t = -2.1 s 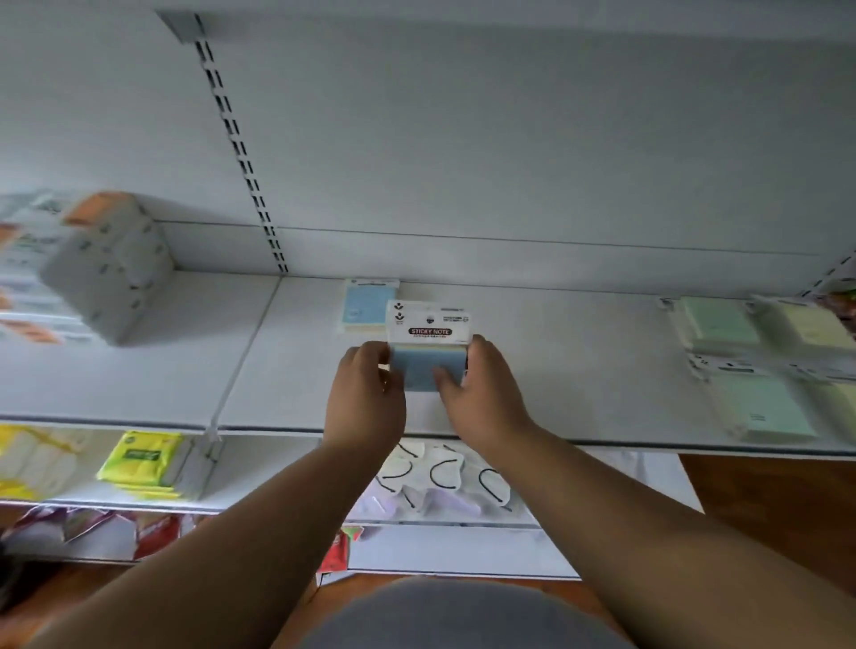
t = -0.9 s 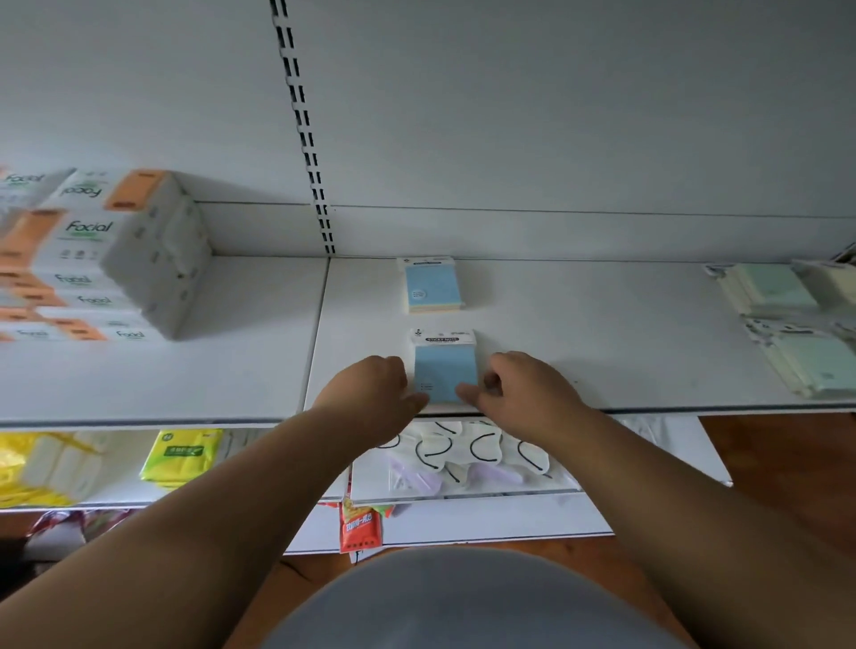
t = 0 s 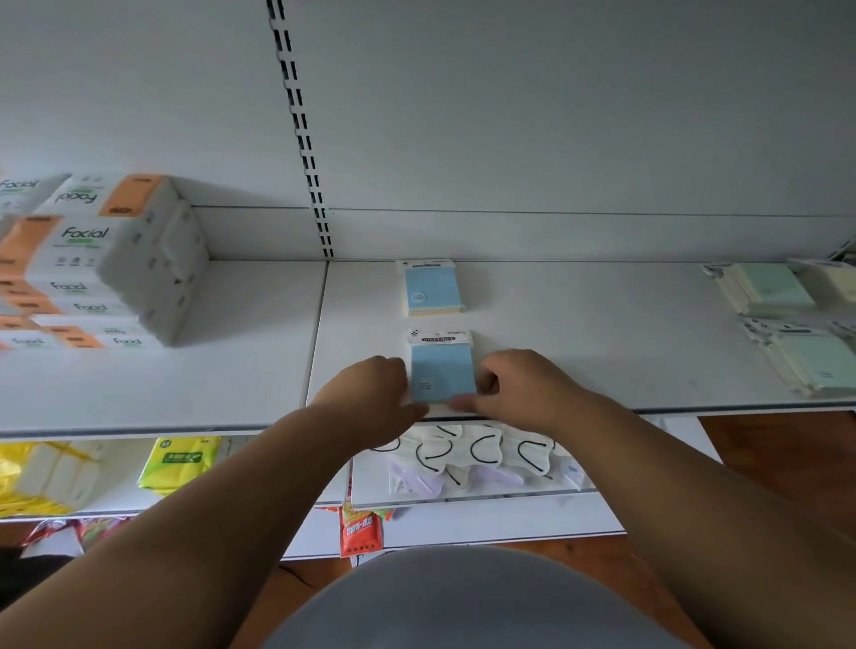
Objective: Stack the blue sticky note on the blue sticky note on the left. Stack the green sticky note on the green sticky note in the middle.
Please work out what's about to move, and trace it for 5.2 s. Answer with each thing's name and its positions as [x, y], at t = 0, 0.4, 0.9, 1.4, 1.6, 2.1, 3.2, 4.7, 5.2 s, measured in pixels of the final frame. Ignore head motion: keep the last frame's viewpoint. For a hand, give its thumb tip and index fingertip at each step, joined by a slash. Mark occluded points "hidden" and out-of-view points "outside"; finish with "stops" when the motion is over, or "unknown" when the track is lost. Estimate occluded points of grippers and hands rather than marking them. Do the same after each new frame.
thick green sticky note stack: [766, 288] [766, 288] [766, 288] [766, 288] [766, 288] [766, 288] [766, 288] [624, 301] [627, 300]
right hand: [454, 399]/[489, 394] [480, 312]/[463, 320] [476, 308]/[465, 319] [478, 353]/[476, 361] [471, 360]/[470, 354] [483, 351]/[482, 350] [804, 278]/[806, 269] [683, 279]/[632, 278] [685, 282]/[629, 284]

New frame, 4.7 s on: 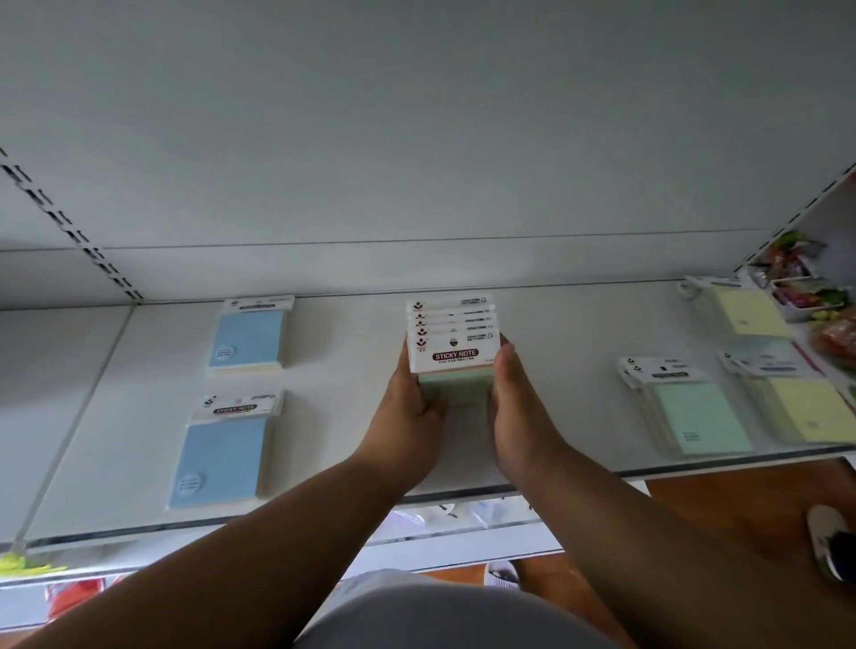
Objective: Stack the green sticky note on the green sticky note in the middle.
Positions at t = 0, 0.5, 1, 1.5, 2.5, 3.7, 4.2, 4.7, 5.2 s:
thick green sticky note stack: [453, 356] [462, 352] [458, 340] [446, 326] [450, 317] stops
green sticky note stack: [691, 411] [691, 411] [691, 411] [691, 411] [691, 411] [691, 411] [691, 411] [691, 411] [665, 398]
left hand: [435, 400]/[442, 336] [435, 396]/[441, 335] [428, 364]/[442, 325] [420, 317]/[417, 340] [425, 351]/[407, 346] [419, 345]/[405, 358] [416, 347]/[405, 357] [527, 400]/[517, 400] [658, 411]/[637, 420]
right hand: [492, 342]/[467, 325] [495, 345]/[467, 331] [478, 331]/[464, 320] [460, 304]/[466, 334] [464, 355]/[489, 348] [478, 344]/[492, 350] [489, 353]/[496, 359] [577, 377]/[582, 377] [676, 400]/[703, 386]

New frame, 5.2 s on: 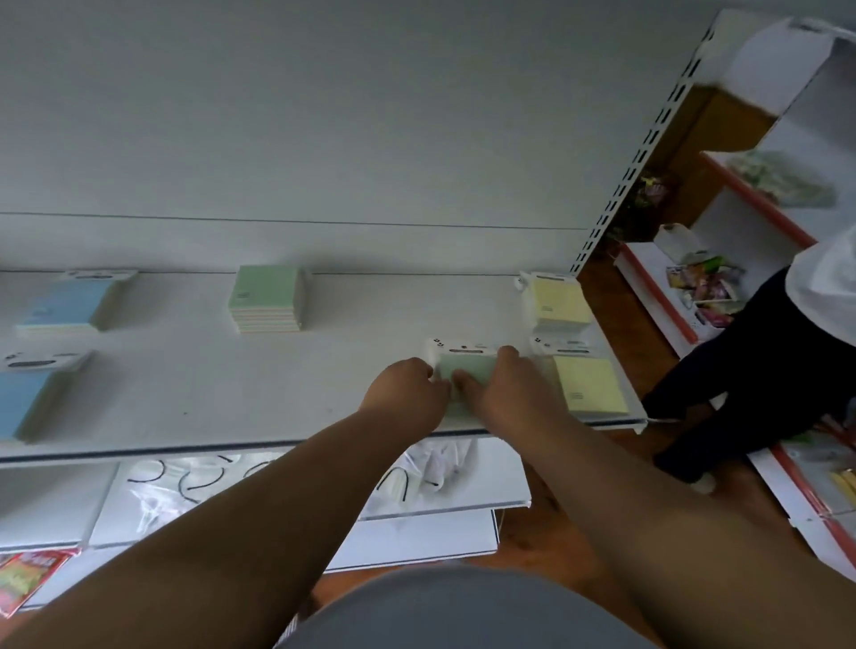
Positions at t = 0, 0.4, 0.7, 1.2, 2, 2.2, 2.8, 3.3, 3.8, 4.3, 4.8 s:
green sticky note stack: [463, 372] [434, 366] [362, 375] [274, 365] [270, 370] [283, 380] [266, 385] [275, 385] [269, 383] stops
left hand: [439, 379]/[428, 390] [416, 389]/[406, 394] [321, 394]/[327, 391] [207, 407]/[204, 343] [200, 415]/[218, 361] [217, 379]/[221, 389] [186, 403]/[178, 423] [224, 423]/[201, 415] [220, 421]/[198, 414] [210, 413]/[199, 413] [206, 415]/[194, 422]
right hand: [455, 369]/[494, 361] [432, 368]/[448, 379] [350, 376]/[356, 382] [235, 388]/[257, 352] [222, 392]/[245, 355] [253, 366]/[274, 371] [242, 417]/[283, 418] [259, 432]/[282, 418] [262, 434]/[274, 426] [262, 424]/[289, 425] [271, 424]/[286, 430]

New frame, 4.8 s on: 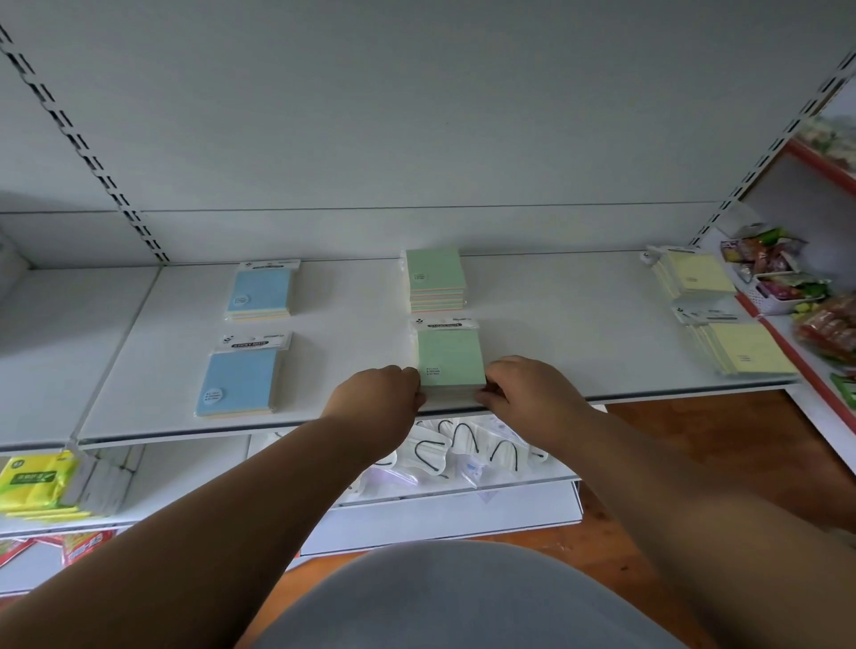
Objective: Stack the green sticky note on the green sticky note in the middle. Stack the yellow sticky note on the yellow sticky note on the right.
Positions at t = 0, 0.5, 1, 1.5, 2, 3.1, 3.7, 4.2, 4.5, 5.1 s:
yellow sticky note stack: [694, 273] [694, 273] [694, 273] [694, 273] [703, 269] [608, 292] [610, 289] [591, 276] [602, 274] [600, 273]
left hand: [418, 384]/[402, 391] [419, 385]/[404, 393] [430, 377]/[413, 387] [607, 341]/[589, 350] [691, 286]/[671, 285] [593, 328]/[602, 289] [590, 314]/[574, 301] [579, 271]/[561, 296] [582, 302]/[568, 312] [586, 299]/[566, 291]
right hand: [476, 391]/[495, 395] [480, 390]/[497, 395] [524, 368]/[521, 362] [643, 320]/[648, 323] [726, 275]/[726, 256] [625, 305]/[616, 290] [633, 301]/[627, 293] [605, 257]/[615, 286] [608, 285]/[634, 299] [617, 308]/[641, 291]

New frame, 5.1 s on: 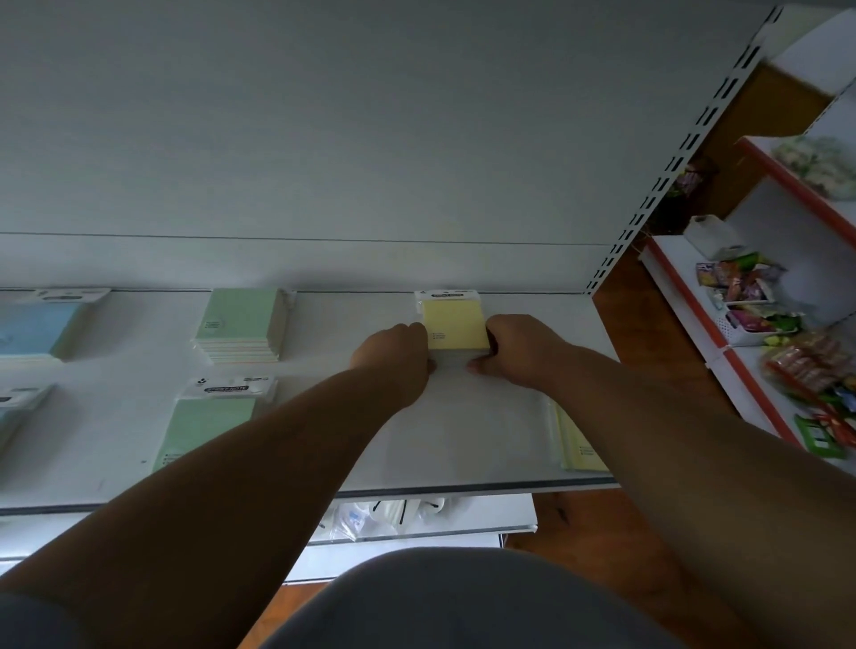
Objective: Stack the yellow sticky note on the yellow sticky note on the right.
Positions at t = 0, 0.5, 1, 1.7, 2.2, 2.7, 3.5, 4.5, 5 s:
yellow sticky note stack: [575, 443] [575, 443] [575, 443] [575, 443] [575, 443] [590, 440] [611, 435] [478, 429] [466, 438]
left hand: [431, 356]/[413, 344] [428, 354]/[413, 343] [428, 353]/[410, 347] [431, 334]/[431, 338] [434, 338]/[444, 336] [437, 336]/[445, 335] [585, 414]/[545, 404] [430, 442]/[438, 418] [429, 424]/[419, 449]
right hand: [468, 369]/[492, 352] [467, 366]/[493, 358] [470, 361]/[500, 360] [487, 289]/[481, 317] [483, 290]/[477, 327] [487, 298]/[473, 330] [601, 414]/[619, 400] [491, 440]/[491, 410] [486, 414]/[506, 440]

